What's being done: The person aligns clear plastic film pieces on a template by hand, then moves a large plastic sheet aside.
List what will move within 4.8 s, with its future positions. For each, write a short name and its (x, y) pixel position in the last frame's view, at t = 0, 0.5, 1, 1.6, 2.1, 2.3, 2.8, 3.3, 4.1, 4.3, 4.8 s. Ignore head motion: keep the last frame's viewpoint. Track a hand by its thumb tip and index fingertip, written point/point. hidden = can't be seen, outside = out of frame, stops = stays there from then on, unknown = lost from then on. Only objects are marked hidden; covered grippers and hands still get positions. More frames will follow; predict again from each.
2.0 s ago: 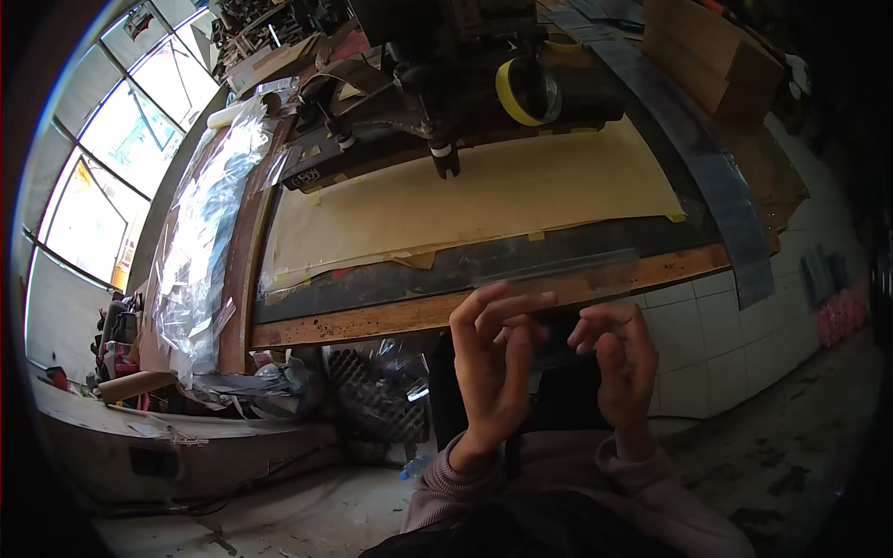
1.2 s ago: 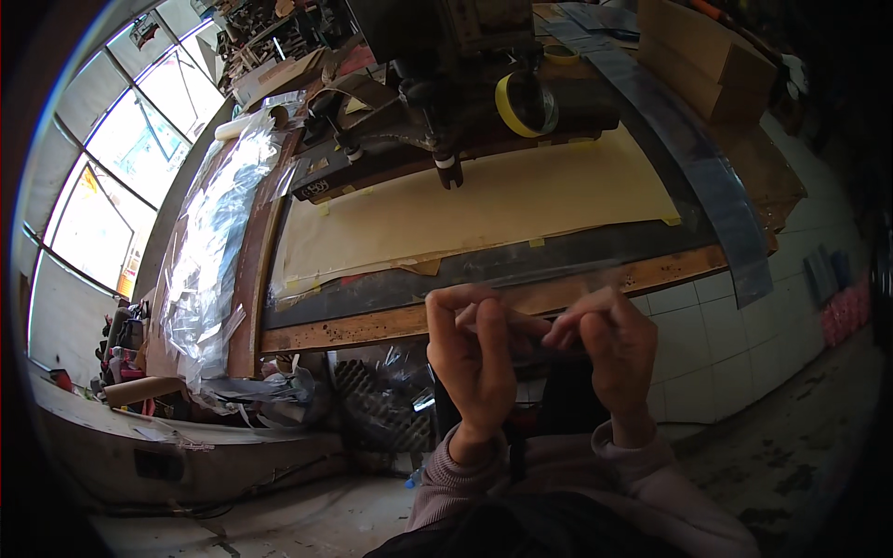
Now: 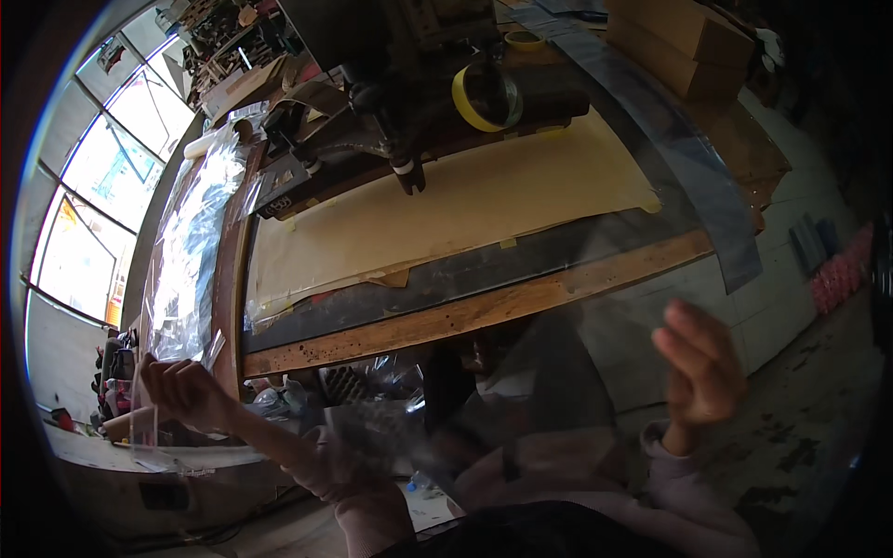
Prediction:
clear plastic film strip: (419, 432) (499, 373) (536, 335) (499, 272) (497, 265) (495, 263) (497, 268) (506, 287) (514, 280) (514, 262) (507, 248)
left hand: (144, 378)/(154, 397) (439, 329)/(465, 323) (489, 353)/(497, 350) (461, 249)/(429, 207) (470, 265)/(453, 220) (467, 268)/(455, 225) (485, 278)/(455, 234) (499, 283)/(476, 232) (499, 321)/(489, 282) (510, 318)/(491, 266) (507, 300)/(476, 247)
right hand: (670, 335)/(660, 329) (566, 360)/(549, 364) (581, 296)/(594, 243) (527, 241)/(526, 201) (522, 255)/(504, 214) (519, 255)/(502, 215) (523, 256)/(515, 231) (532, 309)/(529, 299) (478, 277)/(501, 213) (476, 250)/(497, 186) (477, 239)/(488, 186)

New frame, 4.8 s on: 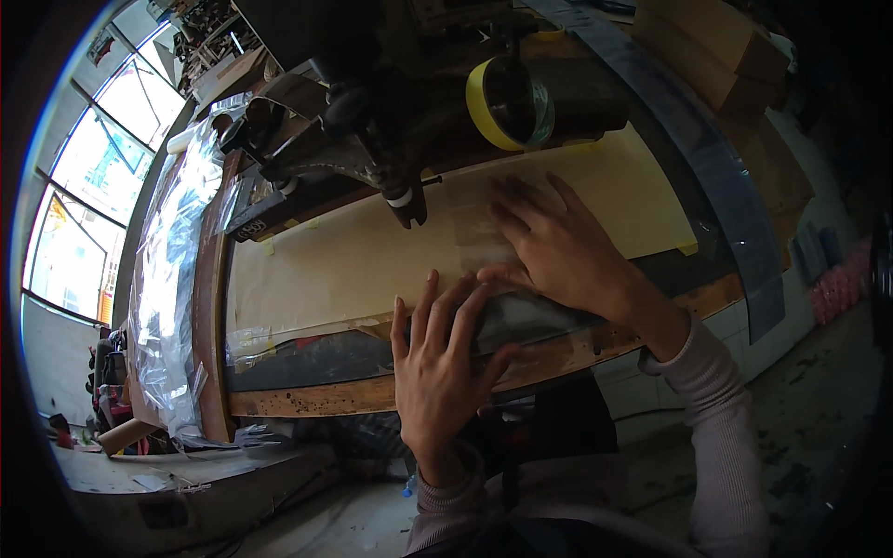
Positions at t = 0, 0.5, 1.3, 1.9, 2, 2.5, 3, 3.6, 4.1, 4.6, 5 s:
clear plastic film strip: (519, 286) (512, 297) (511, 296) (503, 296) (503, 296) (500, 294) (502, 293) (501, 293) (495, 290) (503, 286) (496, 284)
left hand: (516, 347)/(482, 285) (531, 376)/(462, 275) (518, 357)/(445, 283) (504, 364)/(436, 323) (507, 357)/(446, 316) (498, 348)/(448, 311) (499, 350)/(447, 307) (494, 351)/(447, 304) (493, 345)/(449, 293) (482, 334)/(440, 284) (471, 331)/(429, 281)
right hand: (483, 273)/(498, 205) (494, 281)/(531, 283) (478, 267)/(509, 211) (472, 270)/(500, 199) (472, 264)/(499, 198) (469, 264)/(499, 198) (466, 264)/(496, 198) (467, 261)/(497, 200) (471, 254)/(498, 197) (474, 254)/(505, 198) (467, 254)/(493, 196)

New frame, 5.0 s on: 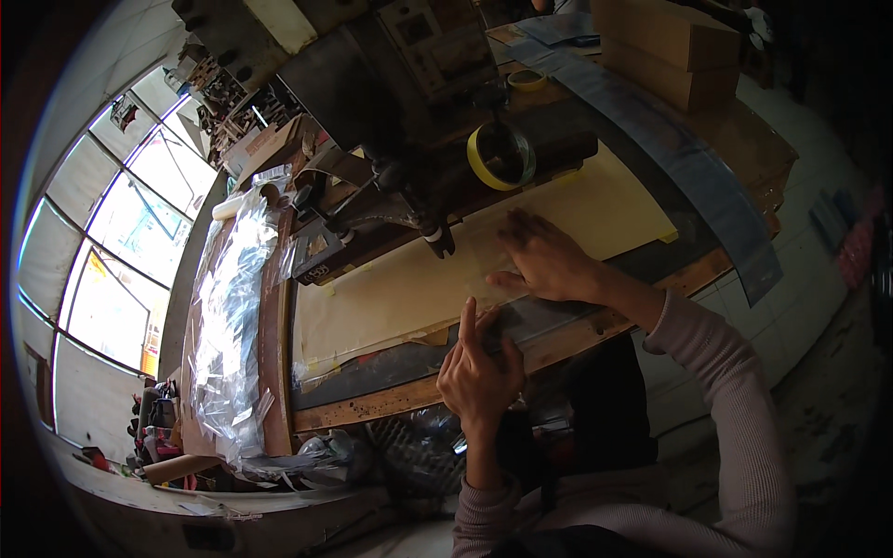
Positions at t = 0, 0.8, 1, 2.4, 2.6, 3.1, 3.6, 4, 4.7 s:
left hand: (501, 338)/(462, 298) (515, 350)/(473, 313) (520, 349)/(483, 317) (525, 348)/(506, 329) (524, 348)/(507, 329) unknown
right hand: (491, 279)/(506, 231) (495, 289)/(506, 234) (499, 293)/(511, 234) (540, 320)/(550, 307) stops

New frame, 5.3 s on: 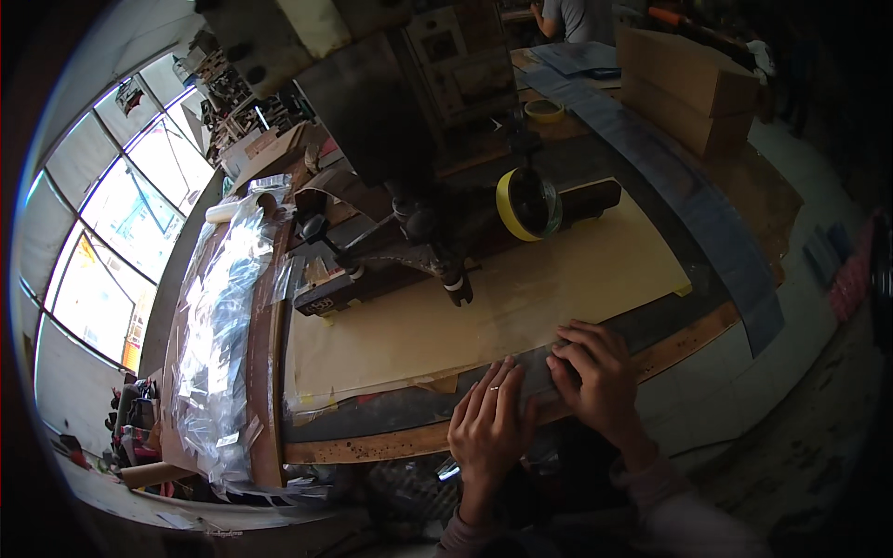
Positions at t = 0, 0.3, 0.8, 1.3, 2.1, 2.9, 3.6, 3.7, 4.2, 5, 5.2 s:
clear plastic film strip: (530, 342) (524, 340) (521, 364) (537, 359) (535, 361) (550, 347) (556, 353) (556, 354) (551, 352) (560, 361) (574, 350)
left hand: (526, 393)/(517, 368) (525, 385)/(494, 353) (544, 423)/(516, 415) (525, 420)/(527, 414) (511, 423)/(516, 416) (536, 430)/(539, 426) (540, 430)/(541, 423) (538, 431)/(540, 422) (533, 432)/(536, 421) (539, 455)/(538, 446) (553, 470)/(549, 464)
right hand: (551, 361)/(562, 351) (553, 348)/(561, 343) (551, 342)/(558, 340) (566, 330)/(562, 325) (552, 319)/(551, 288) (536, 295)/(537, 272) (535, 299)/(525, 273) (530, 302)/(520, 275) (520, 306)/(504, 270) (541, 304)/(524, 283) (588, 254)/(577, 250)

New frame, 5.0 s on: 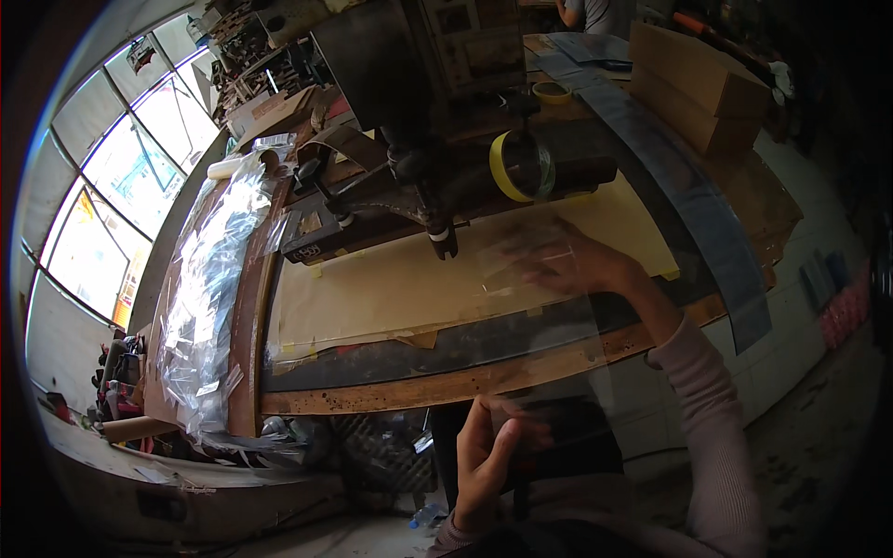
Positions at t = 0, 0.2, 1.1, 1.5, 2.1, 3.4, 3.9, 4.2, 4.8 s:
clear plastic film strip: (544, 328) (559, 319) (550, 338) (553, 358) (543, 332) (531, 327) (515, 331) (526, 326) (538, 323)
left hand: (513, 419)/(514, 410) (527, 438)/(524, 432) (537, 414)/(466, 357) (535, 427)/(523, 385) (550, 453)/(537, 422) (516, 417)/(492, 369) (494, 366)/(467, 334) (503, 368)/(481, 286) (531, 399)/(521, 324)
right hand: (530, 273)/(516, 251) (582, 229)/(571, 224) (575, 317)/(552, 322) (571, 339)/(553, 342) (540, 252)/(532, 208) (535, 291)/(501, 264) (522, 297)/(503, 267) (532, 304)/(513, 273) (553, 313)/(535, 289)

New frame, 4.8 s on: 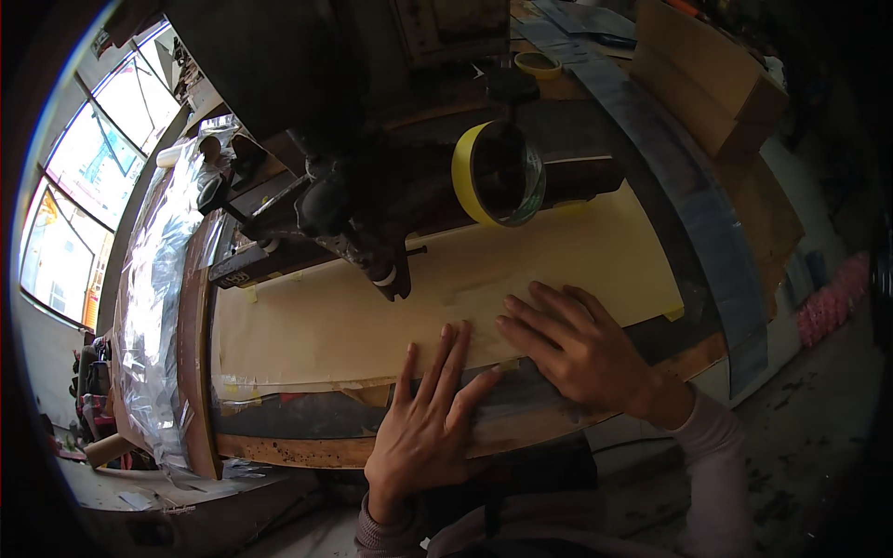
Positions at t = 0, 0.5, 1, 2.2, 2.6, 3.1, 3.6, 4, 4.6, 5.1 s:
clear plastic film strip: (513, 365) (506, 362) (502, 354) (498, 340) stops
left hand: (503, 449)/(493, 369) (511, 452)/(495, 362) (492, 445)/(508, 389) (474, 428)/(474, 343) (472, 415)/(478, 343) (468, 402)/(467, 345) (465, 398)/(466, 339) stops
right hand: (532, 352)/(512, 323) (544, 348)/(528, 320) (527, 312)/(506, 284) (505, 271)/(500, 235) (513, 268)/(503, 239) (510, 263)/(510, 247) (493, 279)/(514, 242) stops

